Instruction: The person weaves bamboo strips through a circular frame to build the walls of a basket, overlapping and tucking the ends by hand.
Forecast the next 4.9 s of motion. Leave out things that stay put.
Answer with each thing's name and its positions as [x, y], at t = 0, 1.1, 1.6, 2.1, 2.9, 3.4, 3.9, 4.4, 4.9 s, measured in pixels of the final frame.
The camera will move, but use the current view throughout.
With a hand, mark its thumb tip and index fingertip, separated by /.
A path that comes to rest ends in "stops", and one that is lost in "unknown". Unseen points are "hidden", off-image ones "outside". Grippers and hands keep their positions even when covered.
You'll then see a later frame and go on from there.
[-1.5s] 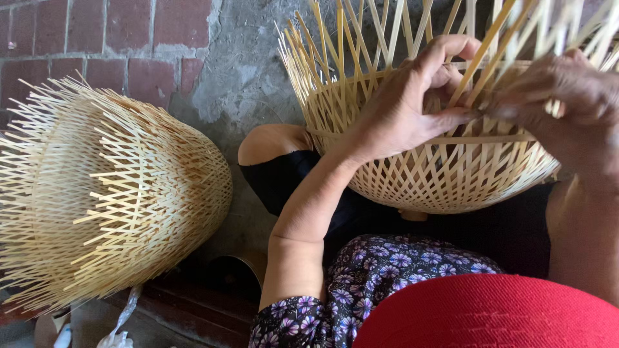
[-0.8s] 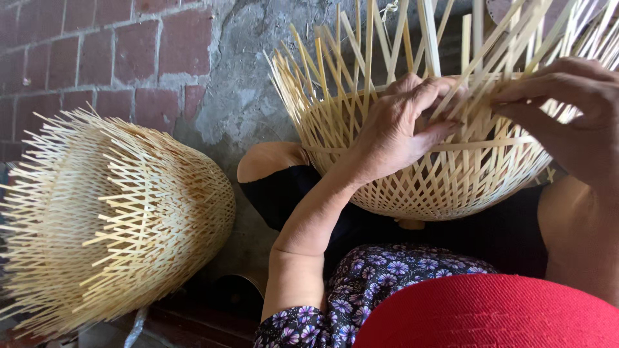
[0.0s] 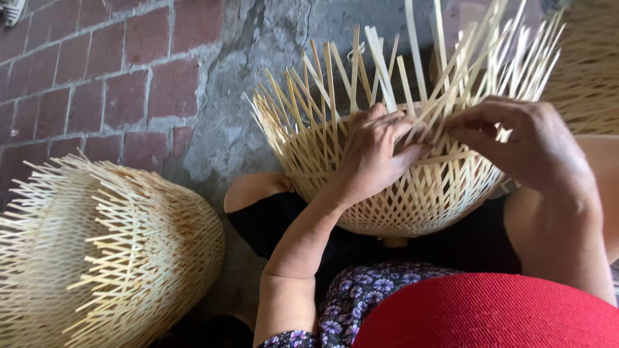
left hand: [426, 151]/[423, 129] [426, 147]/[414, 121] [419, 150]/[427, 137] [419, 145]/[402, 114] [413, 145]/[414, 135] [410, 145]/[415, 138] [406, 136]/[398, 116] [392, 122]/[366, 80] [398, 116]/[378, 94]
right hand: [458, 134]/[454, 125] [457, 132]/[452, 130] [417, 134]/[416, 115] [435, 129]/[433, 117] [417, 131]/[429, 107] [410, 129]/[417, 127] [424, 114]/[435, 76] [424, 109]/[430, 99] [427, 108]/[437, 106]

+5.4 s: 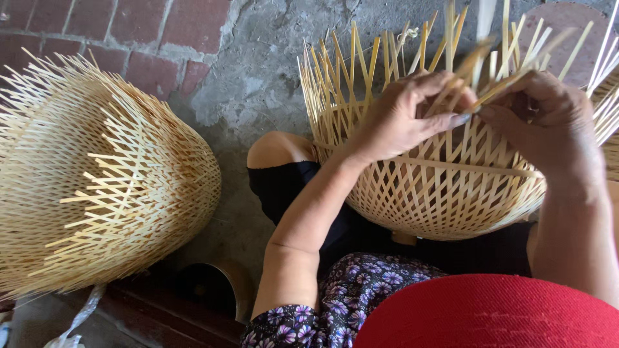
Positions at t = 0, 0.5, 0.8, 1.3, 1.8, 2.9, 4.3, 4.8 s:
partly woven bamboo basket with hoop frame: [445, 145] [441, 147] [444, 143] [453, 145] [459, 143] [457, 137] [450, 138] [450, 143]
left hand: [465, 118]/[470, 69] [440, 144]/[428, 104] [413, 165]/[387, 104] [423, 150]/[406, 88] [455, 159]/[437, 144] [463, 166]/[454, 170] [466, 117]/[459, 101] [446, 125]/[446, 101]
right hand: [488, 109]/[490, 107] [513, 117]/[534, 98] [511, 175]/[582, 128] [542, 167]/[593, 120] [566, 167]/[604, 128] [559, 160]/[601, 125] [525, 147]/[527, 140] [458, 124]/[468, 105]

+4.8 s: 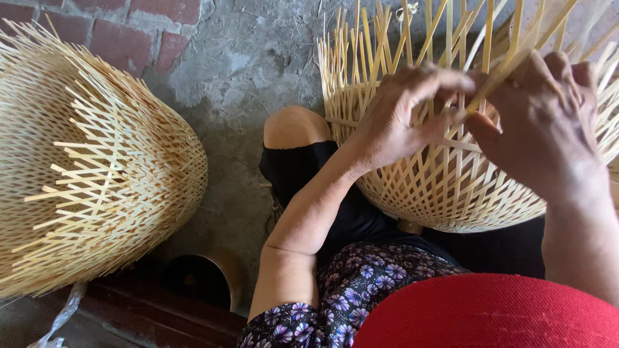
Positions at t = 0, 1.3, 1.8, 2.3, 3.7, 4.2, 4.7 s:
partly woven bamboo basket with hoop frame: [462, 132] [454, 122] [446, 125] [442, 121] [450, 122] stops
left hand: [461, 113]/[466, 87] [450, 87]/[452, 58] [423, 113]/[419, 96] [440, 101]/[438, 67] [432, 106]/[427, 86] [436, 101]/[428, 89] [418, 105]/[413, 88]
right hand: [470, 112]/[482, 91] [472, 108]/[483, 102] [429, 104]/[450, 93] [449, 112]/[450, 107] [450, 87]/[459, 79] [460, 92]/[474, 87] [441, 91]/[445, 76]

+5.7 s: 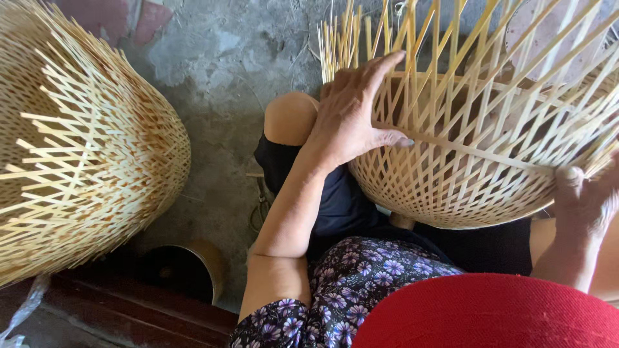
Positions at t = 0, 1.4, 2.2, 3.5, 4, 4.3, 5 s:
partly woven bamboo basket with hoop frame: [469, 126] [467, 126] [471, 147] [450, 127] [463, 133] [459, 128] [464, 145]
left hand: [408, 148]/[395, 55] [428, 107]/[401, 31] [329, 75]/[349, 83] [417, 169]/[412, 170] [442, 159]/[443, 147] [490, 121]/[506, 69] [482, 131]/[483, 83]
right hand: [559, 173]/[607, 134] [588, 152]/[569, 126] outside/[609, 151] [569, 158]/[546, 126] [586, 157]/[561, 123] [595, 158]/[575, 143] [508, 131]/[521, 130]

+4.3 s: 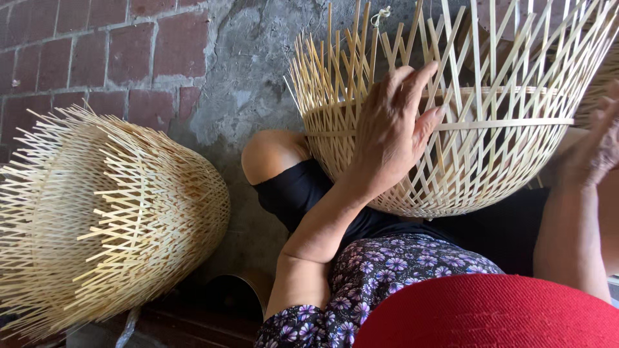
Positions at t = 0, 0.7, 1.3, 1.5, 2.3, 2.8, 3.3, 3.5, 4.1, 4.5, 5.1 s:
partly woven bamboo basket with hoop frame: [440, 118] [429, 137] [413, 130] [396, 136] [423, 131] [428, 126] [434, 133] [430, 129] [436, 137] [433, 137] [428, 133]
left hand: [440, 110]/[426, 65] [441, 119]/[419, 81] [454, 115]/[447, 78] [426, 110]/[409, 86] [442, 110]/[439, 89] [466, 103]/[459, 81] [457, 121]/[450, 107] [463, 105]/[459, 89] [432, 116]/[405, 59] [438, 123]/[430, 111] [425, 121]/[420, 108]
right hand: outside/[602, 92] [471, 111]/[480, 108] [474, 113]/[467, 99] [446, 108]/[452, 94] [494, 95]/[480, 100] [481, 127]/[488, 114] [463, 118]/[458, 99] [492, 123]/[498, 99] [453, 117]/[459, 104] [454, 118]/[465, 101] [433, 109]/[444, 84]

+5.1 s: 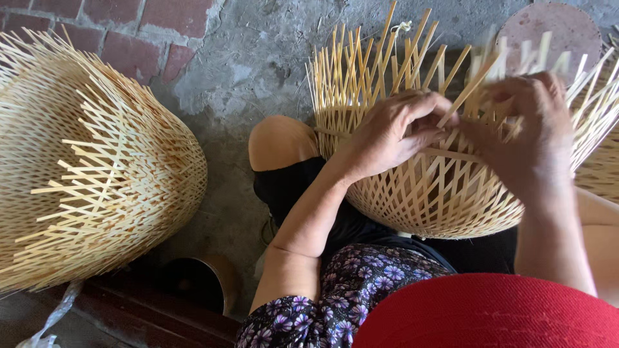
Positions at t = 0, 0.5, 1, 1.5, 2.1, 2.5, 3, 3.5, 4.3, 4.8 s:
partly woven bamboo basket with hoop frame: [453, 147] [446, 145] [445, 146] [442, 141] [441, 141] [436, 141] [436, 143] [442, 140] [464, 147] [455, 137]
left hand: [449, 135]/[450, 121] [438, 114]/[438, 69] [433, 130]/[431, 115] [436, 111]/[430, 80] [429, 110]/[425, 96] [420, 101]/[410, 84] [409, 106]/[407, 88] [410, 72]/[405, 43] [426, 158]/[421, 91] [419, 135]/[405, 82]
right hand: [466, 124]/[483, 103] [469, 122]/[476, 121] [447, 118]/[467, 103] [450, 121]/[456, 112] [441, 117]/[449, 112] [429, 112]/[448, 84] [413, 120]/[429, 107] [430, 108]/[444, 93] [563, 181]/[598, 141] [558, 164]/[578, 138]

